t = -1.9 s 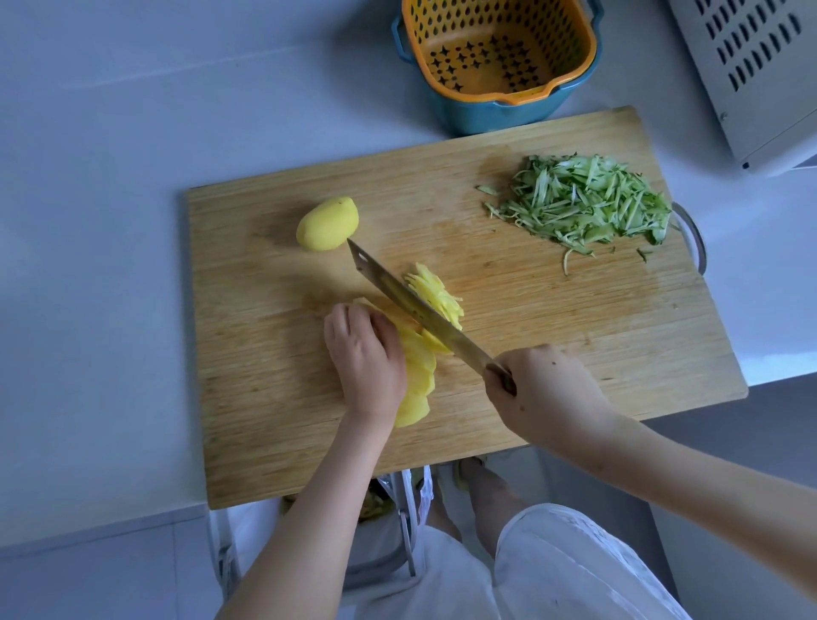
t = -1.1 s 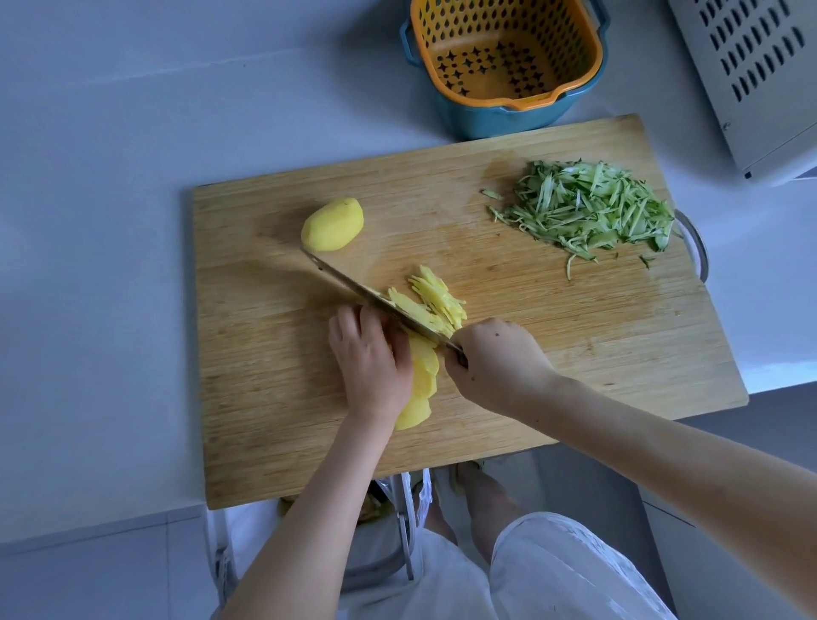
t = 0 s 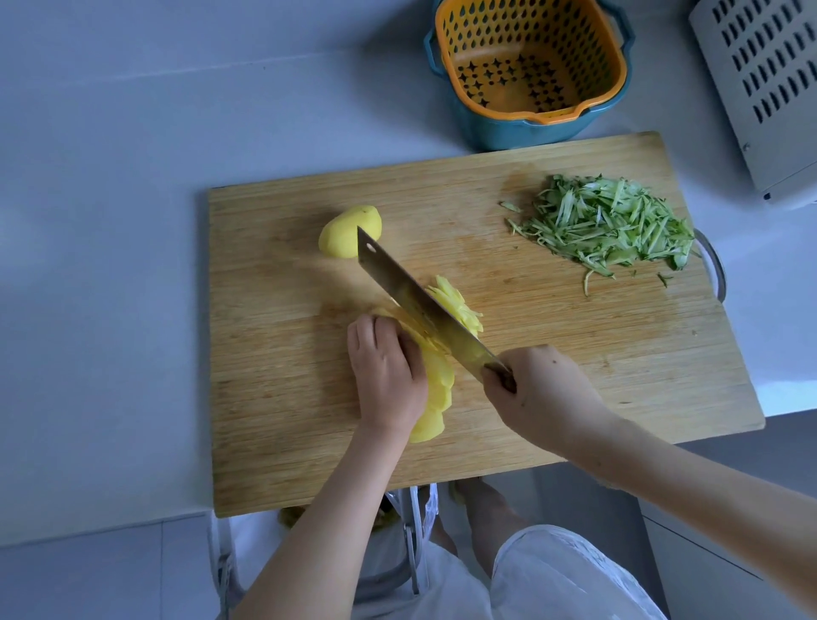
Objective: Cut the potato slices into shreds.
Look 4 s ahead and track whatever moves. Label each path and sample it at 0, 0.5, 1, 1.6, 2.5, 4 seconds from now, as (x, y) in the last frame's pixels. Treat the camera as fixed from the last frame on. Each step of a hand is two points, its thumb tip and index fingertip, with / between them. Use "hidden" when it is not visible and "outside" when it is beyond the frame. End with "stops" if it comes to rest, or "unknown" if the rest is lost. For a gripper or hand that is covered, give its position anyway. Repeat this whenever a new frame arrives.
steel cleaver with wooden handle: (428, 311) (431, 337) (411, 305) (431, 347) (422, 344) (432, 321)
right hand: (488, 366)/(518, 396) (499, 381)/(533, 416) (465, 350)/(490, 380) (502, 395)/(533, 428) (490, 391)/(520, 427) (487, 363)/(512, 395)

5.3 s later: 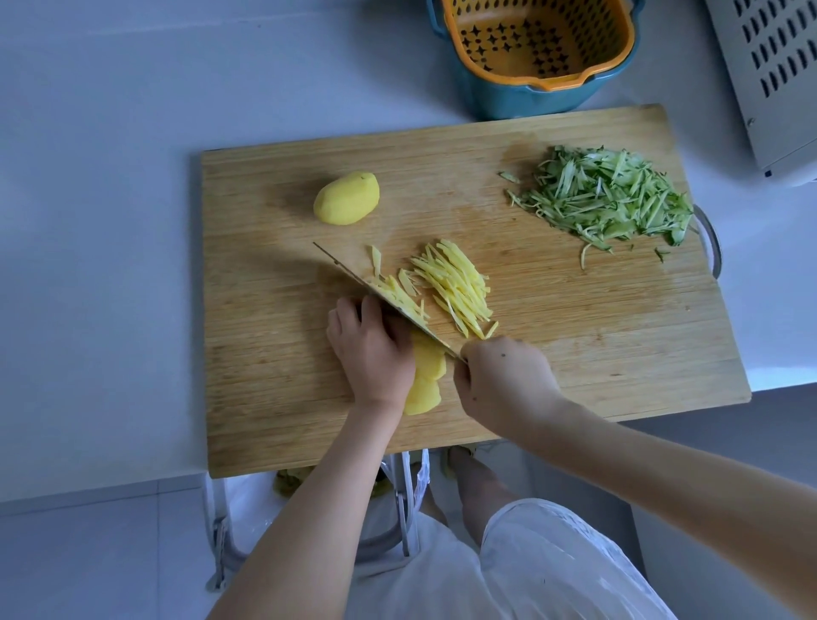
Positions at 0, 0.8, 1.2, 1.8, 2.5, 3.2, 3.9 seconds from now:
steel cleaver with wooden handle: (398, 309) (404, 315) (412, 331) (444, 292) (415, 342) (406, 334) (405, 332)
right hand: (460, 354)/(478, 380) (471, 363)/(495, 395) (485, 379)/(513, 411) (503, 348)/(533, 379) (485, 393)/(513, 423) (479, 384)/(506, 416) (475, 382)/(503, 415)

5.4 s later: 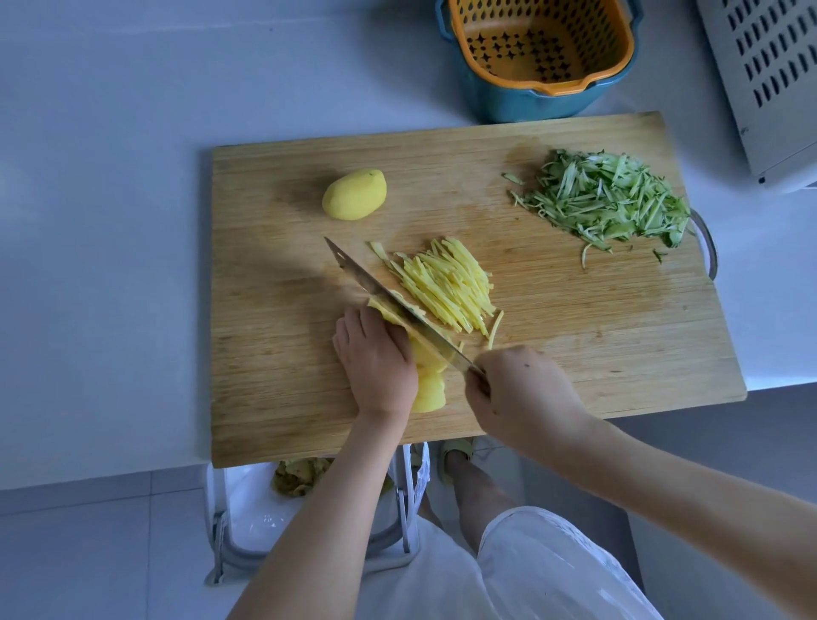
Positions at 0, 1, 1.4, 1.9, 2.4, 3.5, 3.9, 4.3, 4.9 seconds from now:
steel cleaver with wooden handle: (407, 312) (384, 306) (420, 291) (398, 318) (403, 286) (421, 347) (384, 320) (415, 344) (399, 335)
left hand: (378, 322)/(385, 327) (379, 329)/(383, 325) (379, 324)/(387, 328) (377, 321)/(383, 324) (381, 321)/(387, 326) (380, 338)/(381, 345) stops
right hand: (469, 364)/(493, 395) (444, 351)/(465, 380) (477, 340)/(502, 363) (461, 356)/(486, 384) (458, 334)/(483, 359) (486, 401)/(513, 435) (445, 370)/(461, 399) (481, 394)/(507, 428) (461, 384)/(485, 415)

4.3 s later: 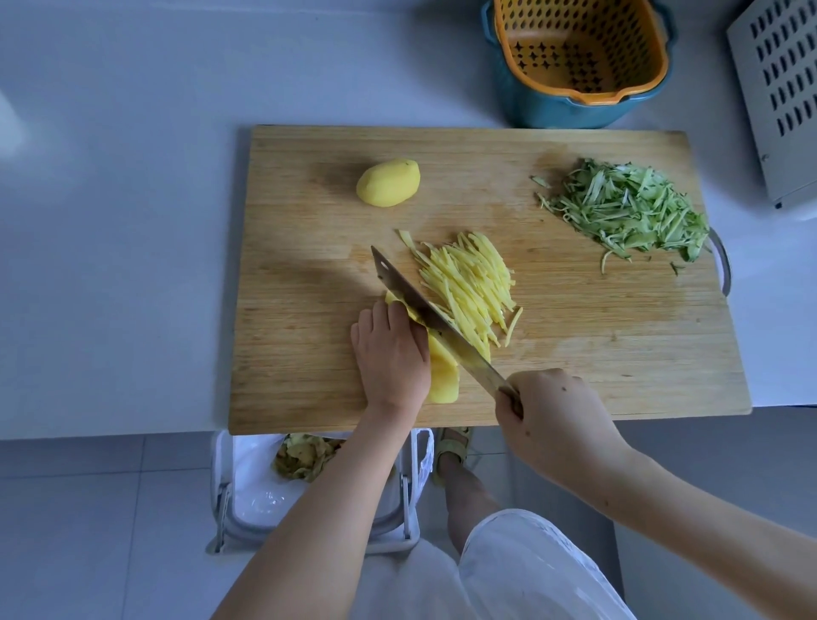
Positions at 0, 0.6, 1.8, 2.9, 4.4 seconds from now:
steel cleaver with wooden handle: (440, 329) (426, 319) (417, 310) (440, 337) (414, 314)
right hand: (501, 382)/(527, 415) (482, 371)/(506, 401) (474, 360)/(495, 390) (500, 398)/(527, 431) (466, 370)/(488, 399)

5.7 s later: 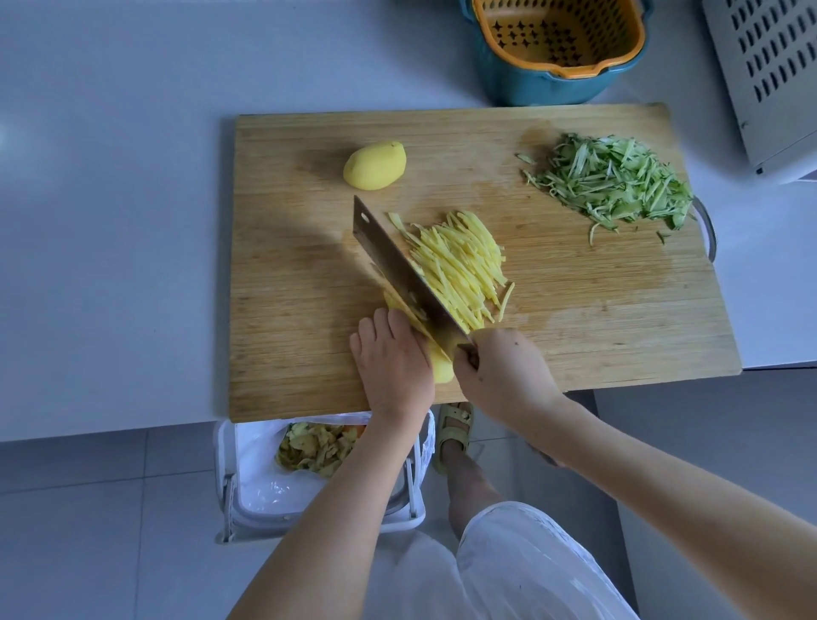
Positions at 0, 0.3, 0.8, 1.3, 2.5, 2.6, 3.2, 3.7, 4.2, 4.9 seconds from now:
steel cleaver with wooden handle: (410, 284) (427, 322) (430, 324) (428, 310) (417, 321) (412, 317) (412, 300) (410, 311) (401, 308) (405, 304)
left hand: (401, 328)/(401, 334) (398, 331)/(400, 333) (396, 331)/(400, 336) (393, 335)/(397, 336) (386, 337)/(389, 333) (386, 337)/(389, 333) (404, 359)/(397, 364) (399, 362)/(394, 366) (392, 360)/(396, 364) (394, 368)/(393, 372)
right hand: (465, 346)/(486, 372) (484, 374)/(510, 406) (490, 382)/(519, 413) (486, 372)/(516, 400) (474, 376)/(496, 407) (462, 373)/(482, 402) (460, 369)/(481, 401) (459, 378)/(487, 406) (446, 372)/(469, 398) (449, 374)/(469, 404)

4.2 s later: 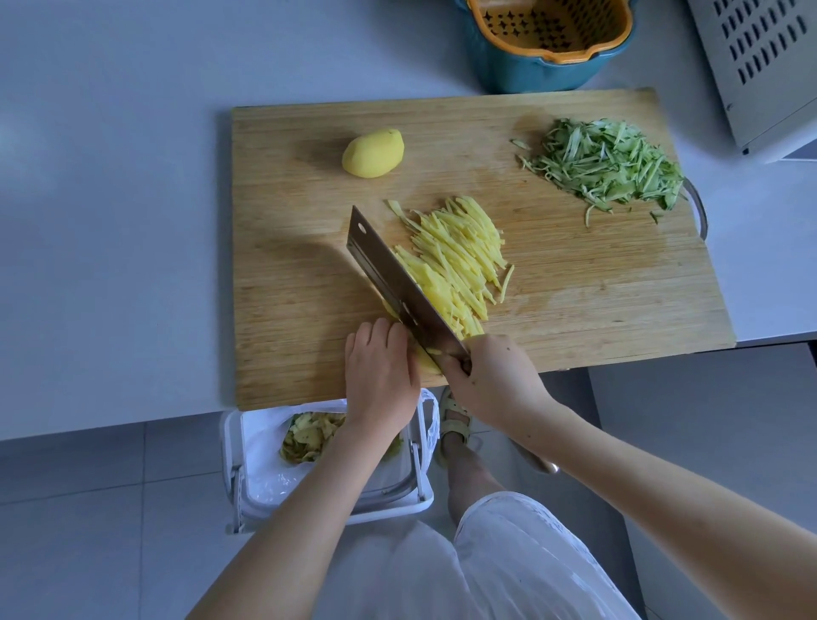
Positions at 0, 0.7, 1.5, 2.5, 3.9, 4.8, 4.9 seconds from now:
steel cleaver with wooden handle: (406, 290) (410, 287) (399, 277) (428, 209) (507, 223) (461, 310) (452, 303)
left hand: (397, 343)/(401, 348) (399, 352)/(398, 357) (392, 353)/(394, 359) (449, 365)/(407, 347) (537, 258)/(507, 218) (464, 204)/(451, 183) (534, 266)/(524, 217)
right hand: (452, 353)/(477, 376) (455, 354)/(477, 381) (440, 344)/(464, 370) (464, 278)/(483, 303) (519, 321)/(530, 331) (575, 288)/(561, 283) (554, 282)/(551, 272)

